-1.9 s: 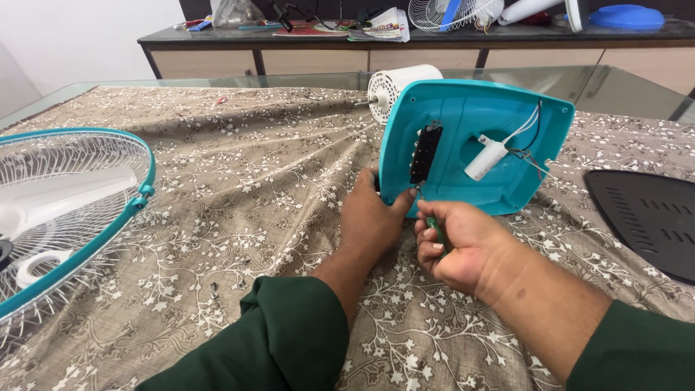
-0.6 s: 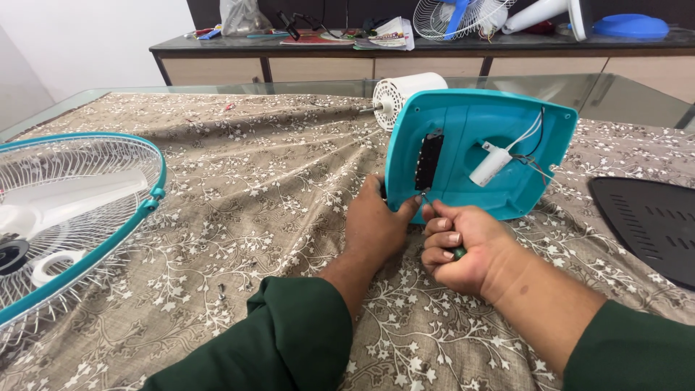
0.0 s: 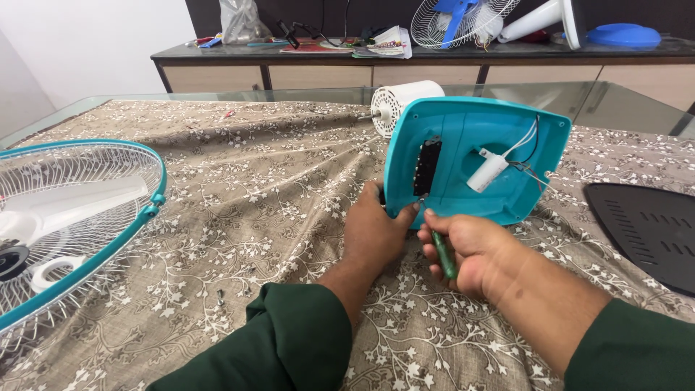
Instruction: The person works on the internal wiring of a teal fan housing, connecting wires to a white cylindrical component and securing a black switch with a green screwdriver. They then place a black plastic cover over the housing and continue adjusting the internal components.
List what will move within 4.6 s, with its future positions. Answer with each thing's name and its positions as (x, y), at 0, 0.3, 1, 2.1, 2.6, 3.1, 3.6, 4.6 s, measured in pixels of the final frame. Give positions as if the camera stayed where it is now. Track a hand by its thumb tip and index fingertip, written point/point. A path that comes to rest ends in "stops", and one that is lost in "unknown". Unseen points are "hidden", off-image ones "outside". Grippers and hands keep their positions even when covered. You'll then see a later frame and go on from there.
green screwdriver: (440, 244) (443, 247) (442, 243) (428, 265) (424, 264) (453, 267) stops
small metal screw: (220, 295) (220, 295) (220, 295) (220, 295) (285, 263) (358, 227) (440, 187) (444, 140)
left hand: (417, 207)/(388, 193) (418, 208)/(388, 192) (415, 207)/(391, 194) (193, 274)/(192, 266) (228, 285)/(227, 281) (360, 237)/(357, 215) (441, 185)/(415, 148) (444, 148)/(409, 114)
right hand: (429, 213)/(427, 230) (430, 212)/(430, 223) (434, 213)/(427, 224) (425, 264)/(437, 257) (424, 265)/(437, 259) (426, 242)/(434, 227) (451, 189)/(447, 188) (449, 139)/(448, 140)

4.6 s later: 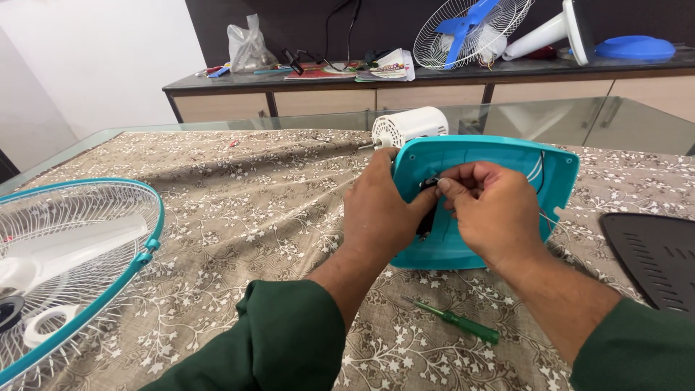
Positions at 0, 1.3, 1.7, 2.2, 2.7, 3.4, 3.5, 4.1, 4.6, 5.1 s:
green screwdriver: (456, 321) (456, 321) (439, 316) (483, 210) (473, 207) (468, 204) (465, 206) (466, 229) (467, 230) (459, 234)
left hand: (436, 192)/(399, 157) (428, 188)/(396, 166) (429, 185)/(397, 161) (437, 184)/(412, 138) (436, 182)/(414, 149) (432, 180)/(408, 149) (432, 181)/(407, 148) (430, 179)/(405, 153) (430, 181)/(402, 149) (430, 184)/(405, 154)
right hand: (442, 182)/(441, 182) (442, 181)/(438, 186) (450, 335)/(459, 309) (479, 220)/(477, 206) (469, 213)/(467, 203) (471, 201)/(483, 216) (470, 199)/(476, 223) (460, 202)/(454, 213) (455, 198)/(444, 208) (450, 198)/(444, 210)

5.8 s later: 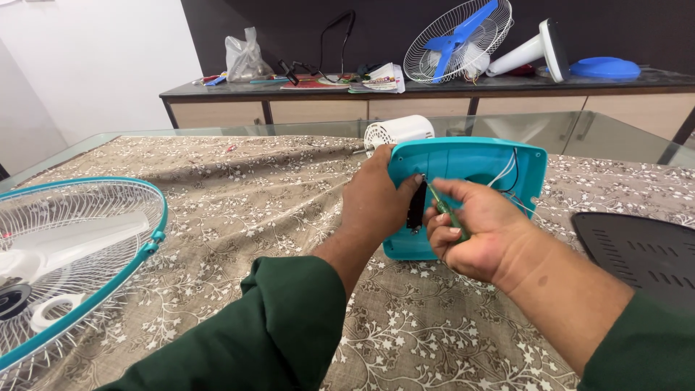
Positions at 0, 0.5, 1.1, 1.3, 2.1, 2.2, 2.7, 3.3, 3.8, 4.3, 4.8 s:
green screwdriver: (444, 207) (444, 211) (449, 214) (446, 214) (451, 227) (444, 240) (305, 298) (309, 282) (315, 279) (345, 280) (345, 280)
left hand: (419, 177)/(395, 151) (419, 178)/(396, 151) (419, 178)/(396, 151) (420, 178)/(396, 153) (409, 200)/(375, 143) (392, 212)/(360, 164) (206, 292)/(201, 279) (211, 336)/(203, 337) (212, 333)/(203, 333) (286, 260)/(265, 247) (391, 221)/(383, 167)
right hand: (440, 184)/(433, 204) (435, 186)/(434, 201) (437, 183)/(434, 193) (438, 186)/(431, 196) (444, 188)/(437, 200) (439, 197)/(431, 212) (316, 291)/(310, 265) (322, 290)/(323, 271) (322, 291)/(325, 266) (426, 226)/(436, 225) (481, 199)/(488, 184)

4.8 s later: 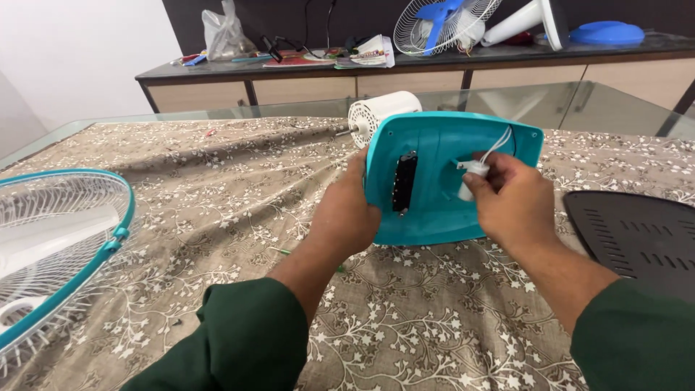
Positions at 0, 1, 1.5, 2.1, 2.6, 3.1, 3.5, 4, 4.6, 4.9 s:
black plastic cover: (638, 237) (638, 237) (638, 237) (683, 244) outside (589, 203) (487, 229) (525, 308) (521, 336) (505, 337)
white cylindrical capacitor with wires: (471, 180) (458, 173) (461, 185) (470, 191) stops
left hand: (371, 207)/(361, 148) (366, 210)/(367, 166) (367, 212)/(355, 159) (374, 230)/(344, 183) (368, 231)/(338, 192) (437, 223)/(397, 174) (405, 211)/(399, 204) (438, 257)/(423, 236) (426, 296)/(404, 286) (422, 300)/(395, 284)
right hand: (468, 179)/(475, 163) (447, 179)/(466, 165) (450, 190)/(487, 168) (584, 253)/(617, 232) (677, 212)/outside unknown

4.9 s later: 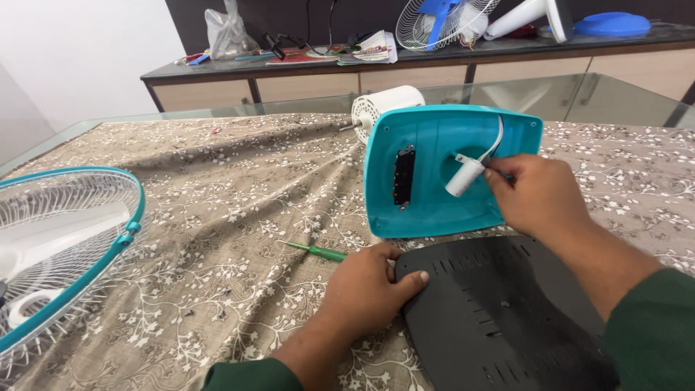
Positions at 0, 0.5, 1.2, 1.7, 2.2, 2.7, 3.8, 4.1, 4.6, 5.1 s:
teal fan housing with motor: (450, 171) (450, 171) (450, 171) (450, 171) (450, 171) (450, 171) (422, 108) (417, 109) (435, 123) (434, 170)
black plastic cover: (503, 312) (494, 311) (494, 311) (503, 299) (481, 158) (462, 169) (444, 172) (435, 179) (436, 195) (642, 128)
left hand: (424, 280)/(398, 267) (423, 279)/(399, 263) (424, 282)/(398, 263) (407, 234)/(407, 236) (403, 125)/(385, 116) (393, 141)/(379, 127) (373, 133)/(370, 152) (358, 138)/(359, 157) (350, 152)/(330, 148) (374, 185)/(343, 158)
right hand: (489, 176)/(490, 168) (472, 197)/(456, 179) (473, 199)/(453, 175) (520, 190)/(517, 182) (533, 179)/(540, 159) (508, 183)/(539, 170) (491, 187)/(497, 150) (486, 199)/(492, 153) (485, 191)/(511, 140) outside/(667, 141)

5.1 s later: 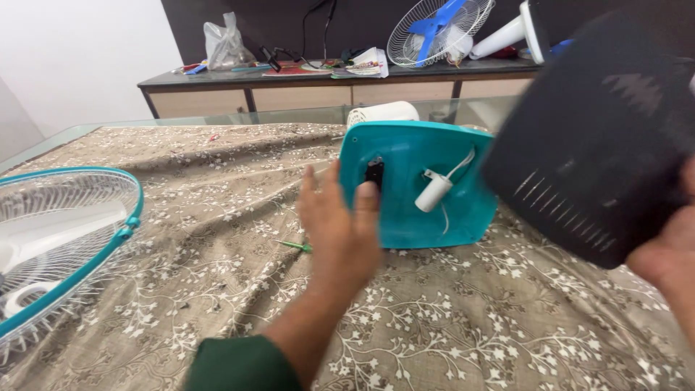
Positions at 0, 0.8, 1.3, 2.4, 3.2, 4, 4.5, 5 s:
green screwdriver: (298, 247) (329, 248) (458, 252) (452, 209) (450, 208) (452, 201) (442, 187) hidden
black plastic cover: (603, 141) (603, 226) stops
white cylindrical capacitor with wires: (433, 192) (433, 192) (433, 192) (438, 182) (439, 179) (440, 177) stops
left hand: (361, 191)/(332, 165) (324, 252)/(331, 243) (438, 243)/(460, 232) (419, 165)/(432, 184) (420, 162)/(432, 178) (421, 164)/(433, 177) (425, 164)/(433, 180) (434, 168)/(441, 174)
right hand: (656, 152)/(627, 153) (614, 216)/(623, 227) (467, 228)/(446, 250) (456, 197)/(439, 212) (453, 195)/(435, 211) (451, 190)/(436, 208) (445, 199)/(453, 208) (443, 184)/(442, 204)

